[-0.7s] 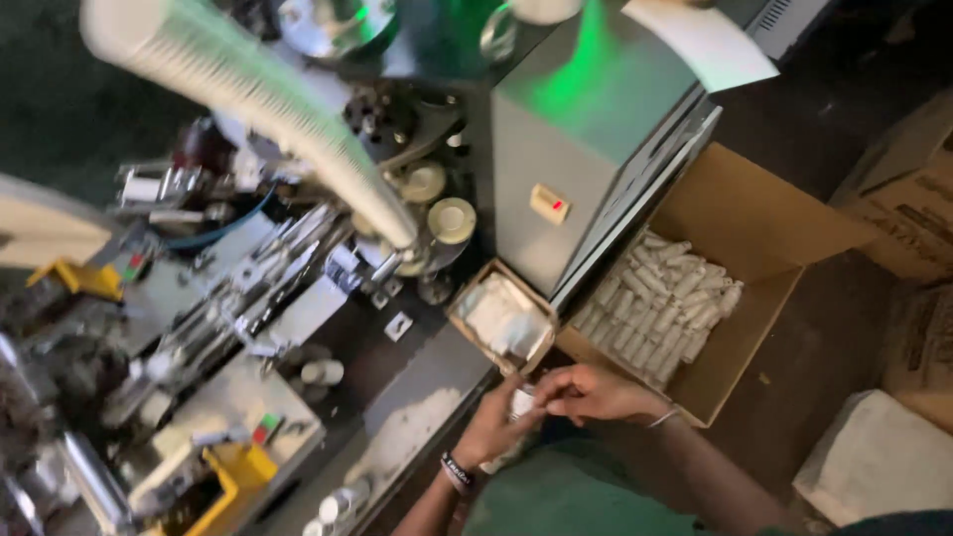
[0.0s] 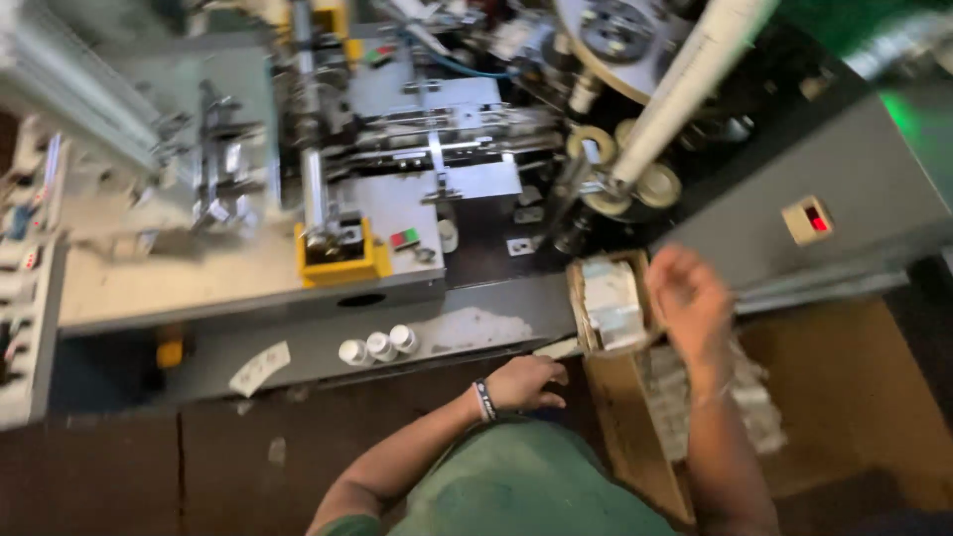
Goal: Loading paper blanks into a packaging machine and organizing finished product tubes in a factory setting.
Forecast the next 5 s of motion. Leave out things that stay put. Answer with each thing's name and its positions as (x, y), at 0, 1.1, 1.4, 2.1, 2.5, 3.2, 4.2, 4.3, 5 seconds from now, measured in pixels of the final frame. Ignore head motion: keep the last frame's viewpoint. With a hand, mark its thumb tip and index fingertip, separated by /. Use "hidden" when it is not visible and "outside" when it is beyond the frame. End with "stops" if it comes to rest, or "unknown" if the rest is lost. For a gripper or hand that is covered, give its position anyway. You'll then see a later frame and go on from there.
long stack of white paper cups: hidden (431, 375) (427, 356) (448, 356) (431, 418) (424, 415) (423, 412) (425, 412) (498, 286)
short stack of white paper cups: hidden hidden hidden (454, 216) (436, 332) (428, 331) stops
left hand: (560, 406)/(560, 381) (430, 436)/(368, 314) (300, 410)/(282, 385) (458, 367)/(418, 336) (431, 409)/(405, 390) (425, 411)/(406, 388) (441, 421)/(412, 404) (441, 420)/(414, 404) (446, 373)/(420, 339)
right hand: (658, 275)/(660, 263) (489, 427)/(451, 392) (516, 310)/(504, 278) (448, 274)/(442, 227) (433, 347)/(429, 323) (429, 331)/(434, 311) (461, 336)/(459, 303) (456, 340)/(451, 311) (483, 305)/(488, 274)

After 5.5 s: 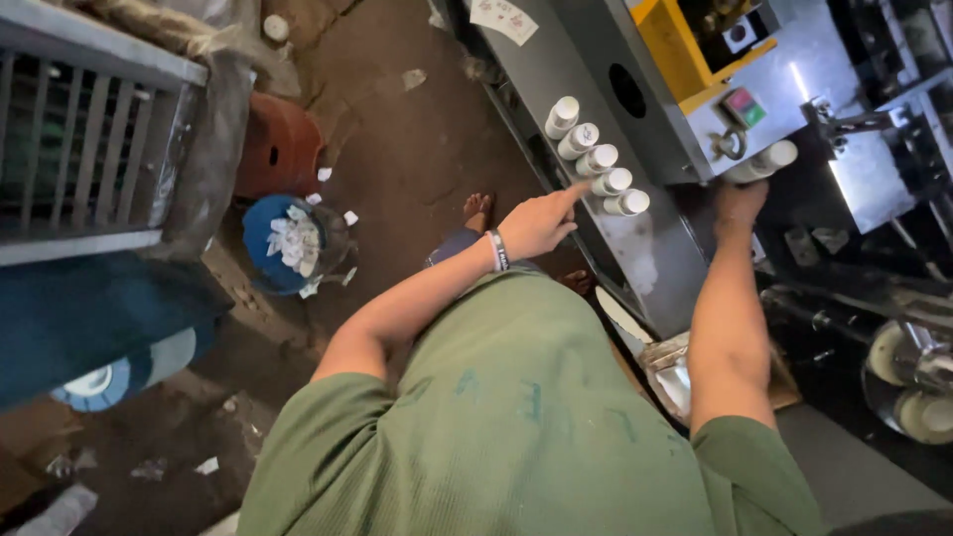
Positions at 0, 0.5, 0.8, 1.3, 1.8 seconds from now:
long stack of white paper cups: (765, 161) (725, 288) (750, 312) (646, 226) (665, 233)
small stack of printed paper cups: hidden hidden (617, 269) (585, 255) (586, 242)
left hand: (569, 229)/(587, 185) (643, 277)/(655, 253) (619, 259)/(631, 252) (587, 254)/(591, 252) (592, 251)/(590, 237)
right hand: (716, 166)/(740, 151) (734, 286)/(765, 265) (704, 290)/(761, 288) (635, 251)/(651, 242) (651, 232)/(684, 222)

